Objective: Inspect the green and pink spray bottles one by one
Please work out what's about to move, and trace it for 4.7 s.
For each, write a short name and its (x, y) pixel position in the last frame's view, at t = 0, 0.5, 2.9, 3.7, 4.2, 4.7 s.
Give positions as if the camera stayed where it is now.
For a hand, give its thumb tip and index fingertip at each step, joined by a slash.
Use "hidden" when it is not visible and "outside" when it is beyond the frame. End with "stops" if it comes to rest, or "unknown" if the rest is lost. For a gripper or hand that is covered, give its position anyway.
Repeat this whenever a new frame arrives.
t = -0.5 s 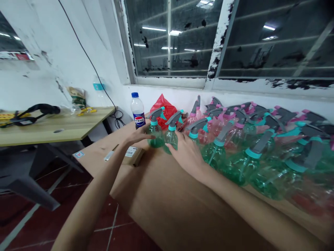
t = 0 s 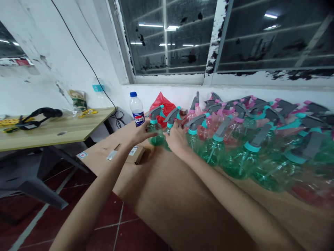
green spray bottle with grey trigger head: (156, 130) (154, 127) (306, 143) stops
green spray bottle with grey trigger head: (170, 133) (166, 165) hidden hidden hidden hidden
left hand: (155, 128)/(156, 124) (157, 132)/(149, 118) outside outside outside outside
right hand: (166, 132)/(174, 121) (158, 166)/(167, 149) outside outside outside outside

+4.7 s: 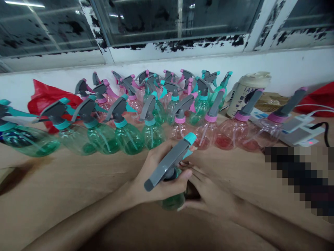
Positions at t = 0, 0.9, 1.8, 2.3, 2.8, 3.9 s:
left hand: (186, 172)/(192, 153) (179, 172)/(186, 164) (179, 171)/(187, 161) (178, 170)/(187, 161) (178, 168)/(182, 165) (182, 167)/(188, 150)

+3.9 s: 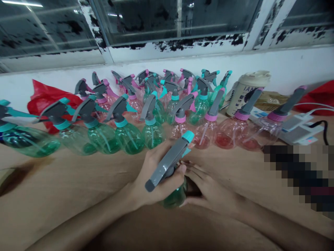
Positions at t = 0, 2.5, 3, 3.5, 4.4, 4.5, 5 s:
green spray bottle with grey trigger head: (174, 185) (45, 150) (44, 142) stops
green spray bottle with grey trigger head: (73, 135) (73, 135) (73, 135) (71, 141) (96, 182) (123, 180) (163, 182)
left hand: (182, 166)/(189, 149) (45, 143)/(30, 135) outside (74, 141)/(61, 130) (107, 188)/(88, 171) (133, 188)/(114, 170) (180, 195)/(161, 157)

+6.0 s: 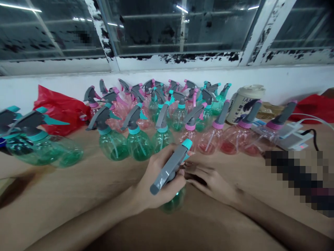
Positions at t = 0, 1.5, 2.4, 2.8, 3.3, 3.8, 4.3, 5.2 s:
left hand: (182, 171)/(187, 164) (179, 174)/(184, 170) (178, 174)/(189, 168) (182, 176)/(189, 163) (191, 190)/(196, 155) (182, 174)/(191, 165) (181, 174)/(188, 167) (183, 176)/(193, 164)

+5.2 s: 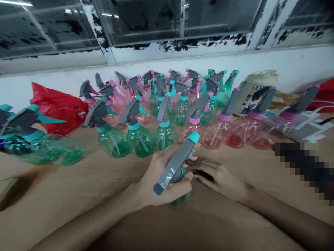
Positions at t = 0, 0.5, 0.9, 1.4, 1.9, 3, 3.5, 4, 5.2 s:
green spray bottle with grey trigger head: (177, 183) (177, 183) (177, 183) (177, 184) (178, 186) (122, 208) (55, 172) (64, 159) (61, 156)
green spray bottle with grey trigger head: (112, 138) (112, 138) (112, 138) (112, 138) (112, 138) (112, 138) (112, 138) (112, 138) (121, 188)
left hand: (188, 174)/(199, 161) (190, 174)/(195, 166) (190, 173)/(198, 165) (193, 172)/(199, 170) (193, 174)/(199, 174) (135, 203)/(128, 179) (72, 162)/(66, 159) (80, 150)/(70, 142) (81, 190)/(85, 177)
right hand: (197, 177)/(188, 168) (197, 177)/(188, 168) (197, 177)/(187, 169) (197, 178)/(188, 171) (197, 177)/(188, 169) (197, 179)/(190, 173) (149, 178)/(148, 170) (102, 154)/(113, 139) (106, 204)/(124, 174)

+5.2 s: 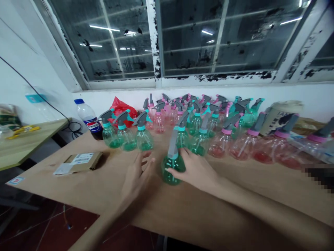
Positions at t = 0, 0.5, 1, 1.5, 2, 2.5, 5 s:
green spray bottle with grey trigger head: (173, 166) (203, 178) (209, 177) (216, 174) (215, 172) (212, 168) (209, 163)
left hand: (152, 159)/(151, 154) (149, 136)/(136, 132) (156, 147)/(148, 141) (200, 166)/(196, 156) (209, 172)/(207, 152) (230, 173)/(223, 142) (219, 150)/(220, 140)
right hand: (170, 169)/(176, 156) (204, 182)/(208, 167) (210, 180)/(212, 158) (213, 182)/(211, 159) (211, 183)/(209, 159) (212, 195)/(205, 157) (227, 177)/(219, 167)

